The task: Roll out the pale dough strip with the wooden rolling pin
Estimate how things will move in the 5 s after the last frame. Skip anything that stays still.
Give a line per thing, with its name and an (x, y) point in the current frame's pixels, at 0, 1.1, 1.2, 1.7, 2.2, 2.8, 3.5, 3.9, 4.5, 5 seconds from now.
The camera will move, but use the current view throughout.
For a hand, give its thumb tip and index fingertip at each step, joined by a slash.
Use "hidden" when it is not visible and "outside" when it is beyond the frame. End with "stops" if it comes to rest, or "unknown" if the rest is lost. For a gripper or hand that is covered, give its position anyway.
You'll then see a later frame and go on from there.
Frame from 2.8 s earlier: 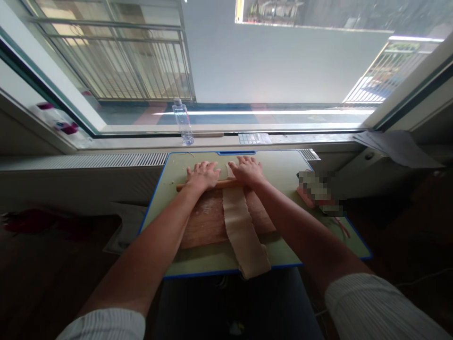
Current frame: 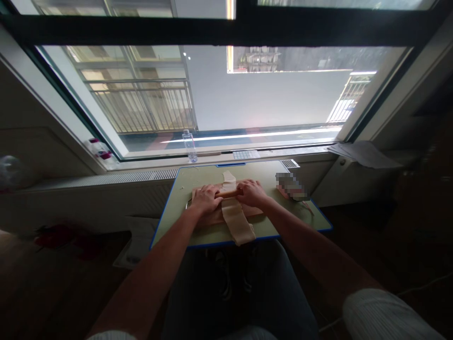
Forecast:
wooden rolling pin: (224, 195) (253, 191) (251, 190) (251, 192) (248, 190) (250, 188) (237, 193) (232, 197) (230, 198) (227, 192)
pale dough strip: (234, 212) (231, 214) (230, 213) (232, 212) (231, 213) (233, 210) (229, 213) (227, 217) stops
left hand: (222, 198)/(220, 195) (228, 180)/(226, 180) (225, 179)/(223, 179) (222, 178)/(222, 173) (224, 178)/(223, 177) (241, 209)/(239, 197) (240, 220)/(239, 213) (220, 195)/(221, 187) (219, 189)/(219, 186) (223, 181)/(222, 175)
right hand: (239, 197)/(238, 193) (258, 202)/(261, 204) (257, 201)/(260, 203) (259, 204)/(260, 204) (257, 202)/(260, 204) (258, 200)/(263, 203) (247, 200)/(249, 198) (248, 200)/(247, 197) (244, 202)/(244, 198) (237, 180)/(241, 176)

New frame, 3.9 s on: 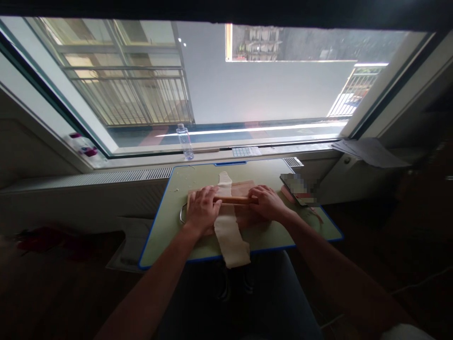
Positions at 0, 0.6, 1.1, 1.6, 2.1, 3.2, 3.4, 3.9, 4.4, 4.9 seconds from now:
wooden rolling pin: (232, 200) (230, 202) (227, 194) (228, 195) (238, 206) (235, 195) (235, 199) (235, 200) (231, 190) (234, 196)
left hand: (220, 199)/(220, 190) (218, 192)/(218, 188) (222, 182)/(221, 174) (223, 184)/(221, 176) (221, 203)/(220, 193) (222, 181)/(219, 176) (223, 189)/(219, 181) (222, 192)/(219, 183) (218, 169)/(218, 168) (220, 180)/(218, 178)
right hand: (250, 204)/(249, 200) (246, 206)/(245, 201) (238, 181)/(242, 175) (240, 182)/(244, 177) (243, 198)/(242, 189) (231, 183)/(235, 175) (233, 189)/(237, 180) (234, 192)/(238, 182) (226, 172)/(235, 168) (229, 183)/(235, 175)

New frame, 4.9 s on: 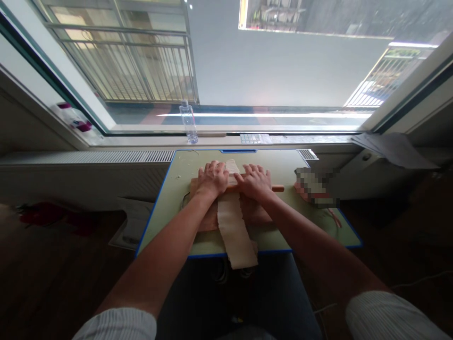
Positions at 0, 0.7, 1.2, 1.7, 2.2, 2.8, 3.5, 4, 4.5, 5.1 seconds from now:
wooden rolling pin: (241, 189) (236, 189) (235, 180) (237, 183) (239, 199) (237, 186) (237, 186) (238, 194) (236, 183) (237, 183)
left hand: (227, 170)/(225, 167) (228, 181)/(225, 174) (227, 161)/(223, 158) (224, 170)/(223, 163) (226, 194)/(221, 181) (226, 172)/(223, 164) (225, 175)/(222, 167) (225, 189)/(222, 178) (225, 170)/(222, 161) (225, 170)/(223, 163)
right hand: (237, 174)/(244, 165) (237, 181)/(242, 175) (229, 161)/(240, 158) (238, 171)/(241, 164) (239, 196)/(246, 182) (236, 172)/(243, 165) (240, 175)/(244, 167) (239, 187)/(246, 178) (237, 169)/(243, 163) (238, 170)/(244, 163)

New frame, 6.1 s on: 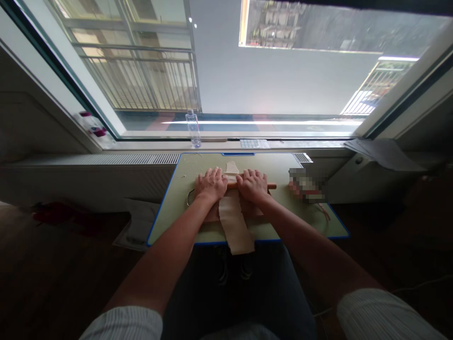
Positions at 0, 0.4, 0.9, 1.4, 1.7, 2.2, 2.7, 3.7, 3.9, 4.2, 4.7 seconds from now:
left hand: (226, 176)/(222, 169) (227, 162)/(221, 157) (227, 167)/(222, 160) (226, 185)/(222, 176) (226, 188)/(221, 177) (226, 169)/(222, 163) (226, 167)/(222, 160) (227, 188)/(221, 176) (227, 181)/(223, 172) (228, 171)/(223, 165) (227, 171)/(224, 163)
right hand: (238, 176)/(244, 172) (236, 162)/(242, 160) (239, 169)/(243, 164) (240, 184)/(247, 176) (239, 187)/(247, 178) (237, 169)/(243, 167) (237, 167)/(243, 163) (239, 188)/(246, 179) (238, 181)/(245, 176) (238, 172)/(244, 168) (239, 172)/(244, 166)

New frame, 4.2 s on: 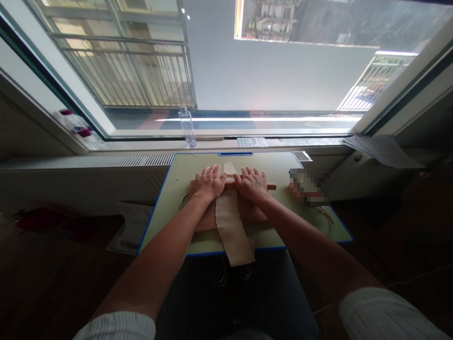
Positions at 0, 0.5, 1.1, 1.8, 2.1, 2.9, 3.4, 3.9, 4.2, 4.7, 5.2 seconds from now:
wooden rolling pin: (234, 186) (234, 185) (235, 200) (232, 181) (232, 178) (235, 192) (232, 182) (232, 181) (233, 186) (234, 193) (230, 182)
left hand: (225, 173)/(220, 166) (224, 173)/(221, 164) (225, 208)/(221, 192) (224, 168)/(218, 162) (224, 164)/(218, 159) (223, 189)/(219, 177) (224, 169)/(220, 162) (224, 169)/(220, 160) (223, 181)/(220, 171) (222, 181)/(220, 175) (221, 163)/(218, 158)
right hand: (236, 174)/(242, 169) (237, 174)/(242, 166) (238, 204)/(244, 188) (229, 166)/(238, 163) (227, 162)/(238, 161) (236, 187)/(244, 176) (235, 170)/(241, 167) (236, 170)/(241, 167) (237, 179)/(242, 178) (239, 189)/(238, 187) (232, 165)/(239, 161)

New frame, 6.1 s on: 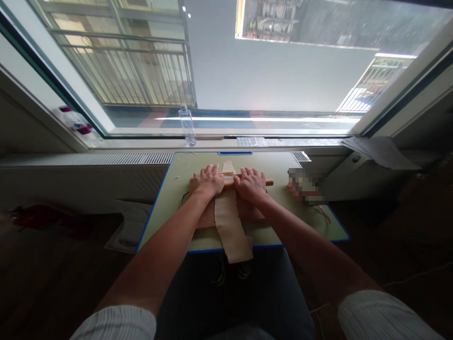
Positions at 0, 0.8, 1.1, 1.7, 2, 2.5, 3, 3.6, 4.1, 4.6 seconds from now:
wooden rolling pin: (231, 185) (231, 183) (230, 179) (232, 184) (234, 191) (233, 187) (231, 180) (230, 177) (231, 182) (235, 194)
left hand: (221, 174)/(218, 165) (222, 171)/(217, 163) (221, 162)/(216, 155) (222, 174)/(217, 164) (225, 186)/(219, 175) (224, 178)/(221, 169) (220, 162)/(217, 157) (220, 159)/(217, 159) (223, 167)/(220, 165) (223, 199)/(223, 188)
right hand: (236, 176)/(241, 170) (233, 172)/(240, 168) (230, 162)/(238, 161) (236, 176)/(241, 172) (239, 188)/(247, 178) (236, 180)/(243, 174) (230, 162)/(238, 163) (229, 159)/(237, 162) (232, 170)/(239, 167) (238, 196)/(244, 184)

